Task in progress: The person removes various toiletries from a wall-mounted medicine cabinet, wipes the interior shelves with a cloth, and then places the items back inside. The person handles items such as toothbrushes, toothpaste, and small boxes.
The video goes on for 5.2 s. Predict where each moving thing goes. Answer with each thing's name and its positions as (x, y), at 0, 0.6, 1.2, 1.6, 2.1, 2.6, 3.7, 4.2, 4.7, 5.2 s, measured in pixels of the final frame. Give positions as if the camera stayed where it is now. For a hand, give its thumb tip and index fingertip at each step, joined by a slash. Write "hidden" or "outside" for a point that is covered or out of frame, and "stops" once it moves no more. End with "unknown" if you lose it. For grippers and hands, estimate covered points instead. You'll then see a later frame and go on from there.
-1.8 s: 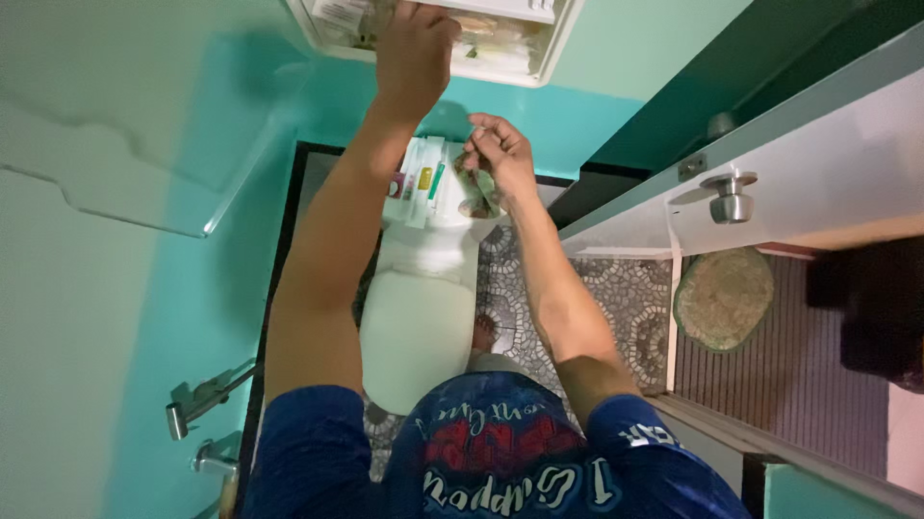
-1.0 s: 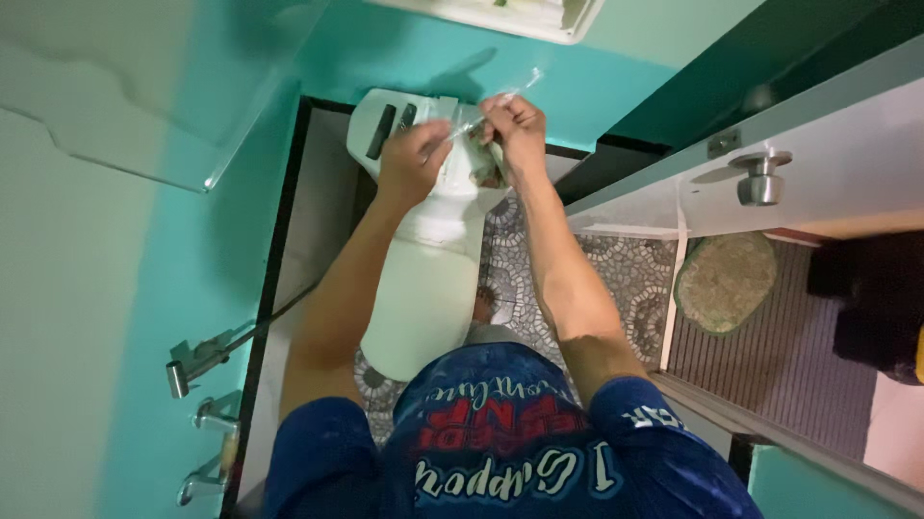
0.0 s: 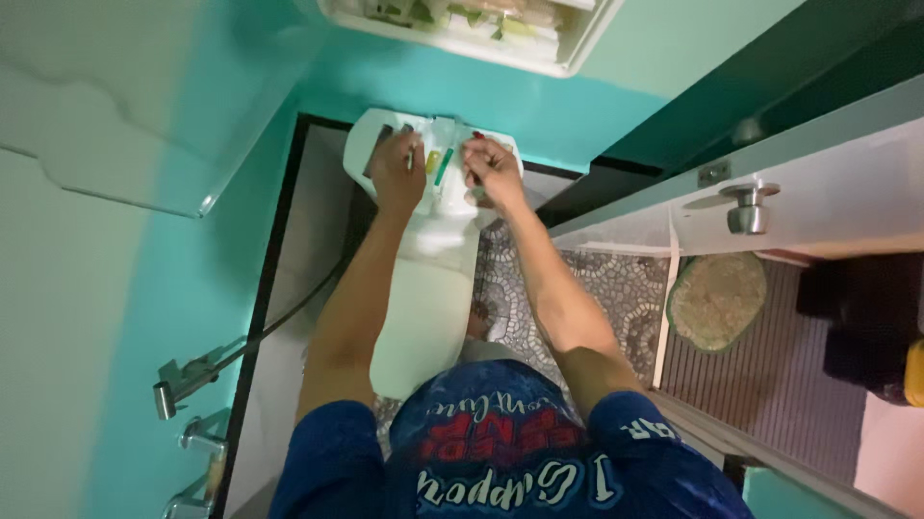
blue-handled comb: hidden hidden outside (434, 3) (422, 36) (503, 108) (567, 169) (566, 212) (509, 230) (490, 225)
clear plastic comb sleeve: hidden hidden outside outside (407, 11) (468, 58) (437, 117) (396, 140) (406, 129) (438, 134)
left hand: (421, 142)/(418, 141) outside (467, 28)/(471, 18) (459, 52)/(466, 30) (436, 95)/(443, 65) (454, 73)/(464, 76) (452, 177)/(441, 172) (455, 183)/(451, 152) (443, 169)/(467, 131) (473, 191)/(483, 154)
right hand: (466, 153)/(463, 146) (499, 111)/(492, 103) (504, 104)/(496, 95) (497, 82)/(484, 76) (471, 88)/(462, 95) (532, 152)/(524, 153) (610, 222)/(603, 219) (602, 263)/(593, 261) (558, 279)/(548, 278) (519, 280)/(508, 282)

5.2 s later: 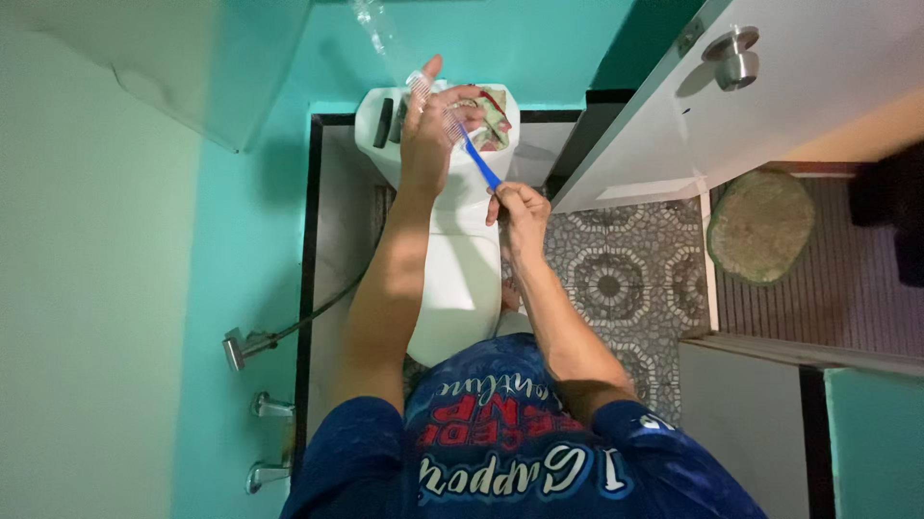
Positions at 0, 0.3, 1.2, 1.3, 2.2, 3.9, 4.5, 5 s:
blue-handled comb: (466, 143) (452, 143) (421, 166) (425, 162) (399, 126) (389, 108) stops
clear plastic comb sleeve: (384, 40) (382, 51) (422, 146) (426, 147) (403, 118) hidden hidden hidden
clear-wrapped white toiletry: hidden hidden hidden hidden hidden hidden (408, 66) (407, 105)
left hand: (428, 90)/(436, 58) (426, 98)/(443, 70) (421, 190)/(423, 183) (422, 191)/(425, 183) (392, 146)/(390, 144) unknown
right hand: (504, 189)/(493, 193) (487, 192)/(478, 196) (437, 199)/(436, 196) (432, 186)/(430, 184) (423, 159)/(423, 163) (452, 37)/(447, 30) (414, 114)/(411, 101) (424, 154)/(423, 149)

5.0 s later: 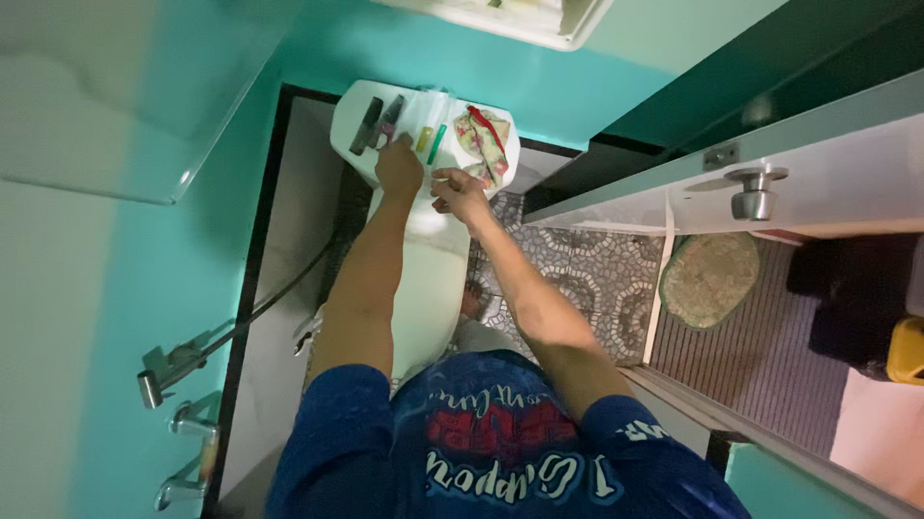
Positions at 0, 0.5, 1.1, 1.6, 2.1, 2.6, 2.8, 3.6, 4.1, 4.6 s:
clear-wrapped white toiletry: hidden hidden hidden (516, 121) (457, 148) (422, 121) (420, 123) hidden hidden hidden
clear-wrapped white toiletry: hidden hidden hidden hidden hidden hidden hidden hidden outside (514, 132)
left hand: (408, 154)/(410, 145) (420, 114)/(418, 103) outside (489, 133)/(506, 118) (437, 182)/(436, 161) (404, 157)/(407, 146) (406, 161)/(406, 148) outside outside (480, 147)/(495, 134)
right hand: (434, 184)/(432, 175) (460, 143)/(457, 131) (506, 111)/(500, 99) (510, 125)/(511, 105) (474, 117)/(472, 127) (465, 145)/(463, 144) (461, 154)/(460, 159) (504, 116)/(497, 110) (511, 125)/(504, 118) (520, 126)/(527, 102)

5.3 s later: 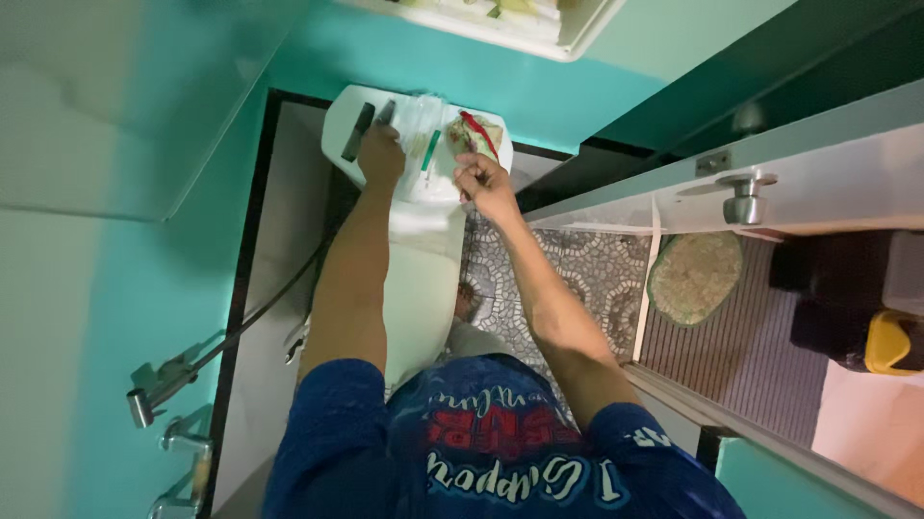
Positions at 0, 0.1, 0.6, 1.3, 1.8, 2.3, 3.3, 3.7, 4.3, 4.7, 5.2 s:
long tan paper packet: hidden hidden outside (491, 6) (487, 30) (456, 127) (366, 125) (377, 126) (379, 123) (373, 133) (373, 133)
small white sachet: hidden hidden hidden hidden hidden hidden hidden hidden outside (384, 28) (424, 87)
left hand: (393, 140)/(396, 134) (393, 143)/(397, 137) (410, 95)/(407, 86) outside (460, 41)/(470, 30) (423, 156)/(413, 129) (353, 139)/(360, 143) (375, 140)/(360, 144) (367, 118)/(362, 100) outside outside
right hand: (457, 171)/(457, 161) (457, 171)/(457, 161) (473, 144)/(470, 132) (499, 126)/(496, 111) (577, 123)/(527, 98) (476, 181)/(470, 161) (423, 198)/(426, 183) (426, 188)/(431, 172) (435, 168)/(440, 146) (444, 164)/(446, 140) (460, 160)/(460, 141)

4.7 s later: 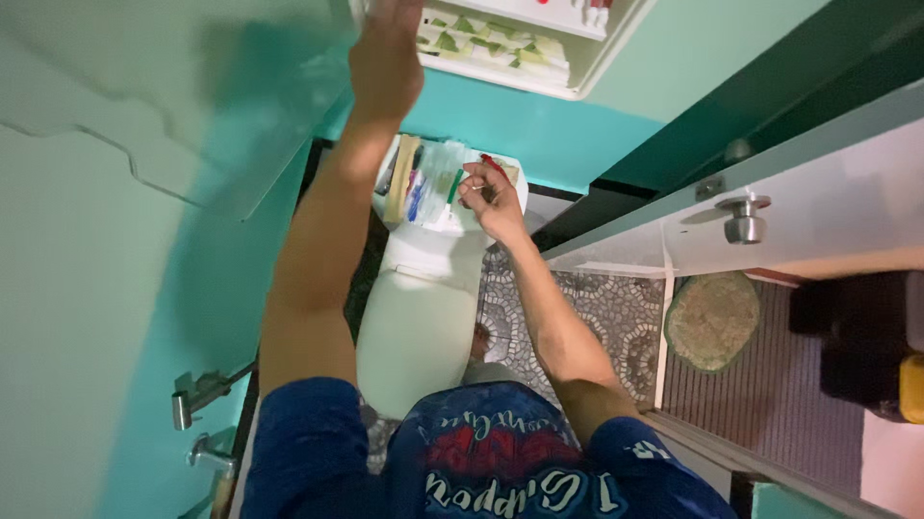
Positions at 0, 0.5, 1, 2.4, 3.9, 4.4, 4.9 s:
small white sachet: (414, 77) (446, 124) (476, 170) (426, 189) (434, 184) stops
left hand: (401, 38)/outside (407, 24)/outside (477, 178)/(481, 151) (414, 195)/(429, 167) unknown
right hand: (462, 190)/(465, 170) (477, 186)/(477, 171) (495, 178)/(488, 168) (463, 216)/(460, 211) (470, 185)/(464, 178) (474, 187)/(468, 182) (480, 187)/(475, 181)

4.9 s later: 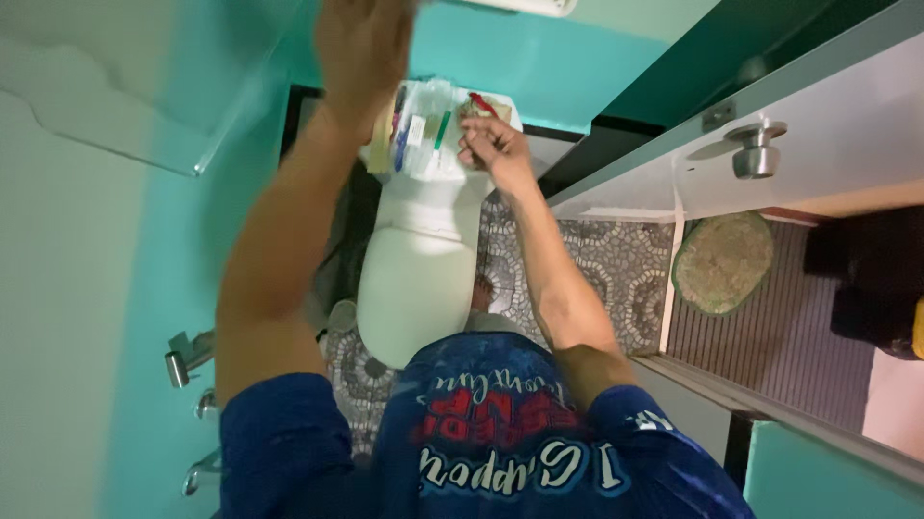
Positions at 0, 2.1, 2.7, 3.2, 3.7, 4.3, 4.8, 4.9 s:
long leaf-print packet: outside outside outside outside outside (475, 3) (459, 186) (460, 196)
left hand: (413, 23)/outside outside outside outside outside (424, 12)/(437, 3) (454, 210)/(445, 195) (453, 217)/(446, 203)
right hand: (470, 132)/(465, 126) (464, 134)/(457, 128) (478, 135)/(470, 129) (482, 137)/(474, 134) (485, 140)/(479, 136) (481, 136)/(478, 119) (478, 169)/(472, 169) (469, 173)/(463, 171)

